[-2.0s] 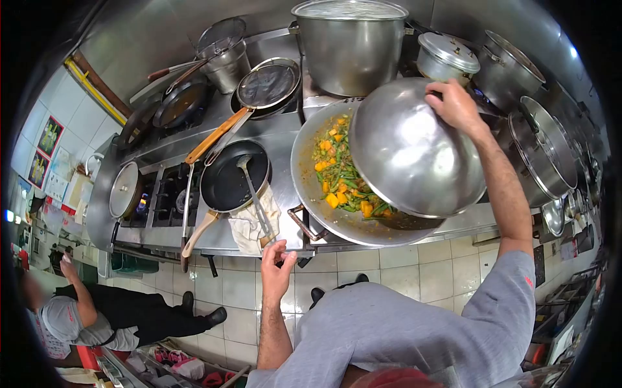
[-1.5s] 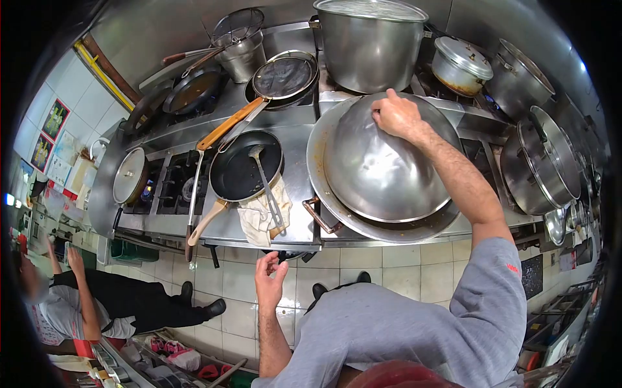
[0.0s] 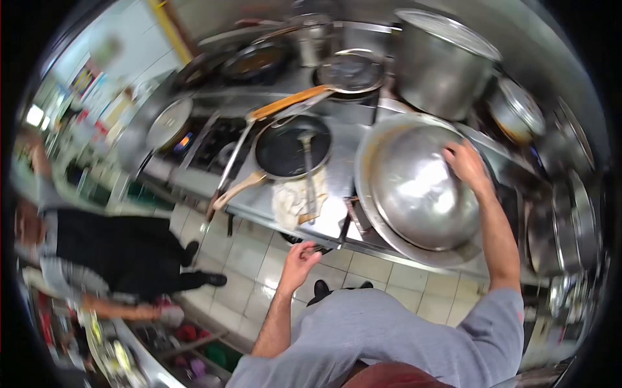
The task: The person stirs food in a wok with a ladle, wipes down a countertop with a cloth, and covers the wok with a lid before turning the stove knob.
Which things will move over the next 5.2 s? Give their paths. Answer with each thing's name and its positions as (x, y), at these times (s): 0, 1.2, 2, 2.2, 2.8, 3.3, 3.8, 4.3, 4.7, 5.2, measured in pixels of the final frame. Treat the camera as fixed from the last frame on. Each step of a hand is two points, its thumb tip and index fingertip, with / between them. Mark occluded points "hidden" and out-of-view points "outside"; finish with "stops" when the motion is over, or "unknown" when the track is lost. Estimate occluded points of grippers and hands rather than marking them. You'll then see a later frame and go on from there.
left hand: (319, 255)/(313, 244) (299, 287)/(293, 287) (268, 280)/(265, 279) (280, 277)/(277, 274) (291, 274)/(288, 273) (299, 262)/(296, 260) (293, 251)/(291, 248) (287, 258)/(286, 255) (306, 266)/(308, 265) (321, 227)/(322, 223)
right hand: (445, 153)/(447, 148) (404, 302)/(393, 299) (207, 342)/outside (225, 345)/outside outside (361, 368)/outside (166, 350)/(162, 359) (353, 379)/(383, 383) outside outside

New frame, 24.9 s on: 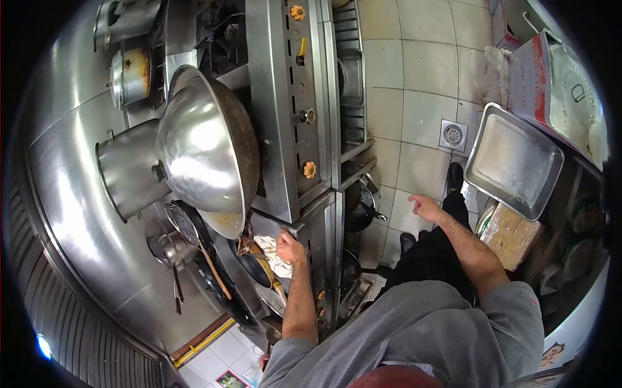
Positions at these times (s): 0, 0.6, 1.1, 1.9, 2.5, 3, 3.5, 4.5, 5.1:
right hand: (414, 212)/(408, 201) (416, 209)/(411, 201) (388, 201)/(383, 194) (310, 180)/(319, 164) (308, 178)/(314, 166) (309, 178)/(314, 164) (309, 178)/(314, 164) (303, 234)/(292, 231) outside

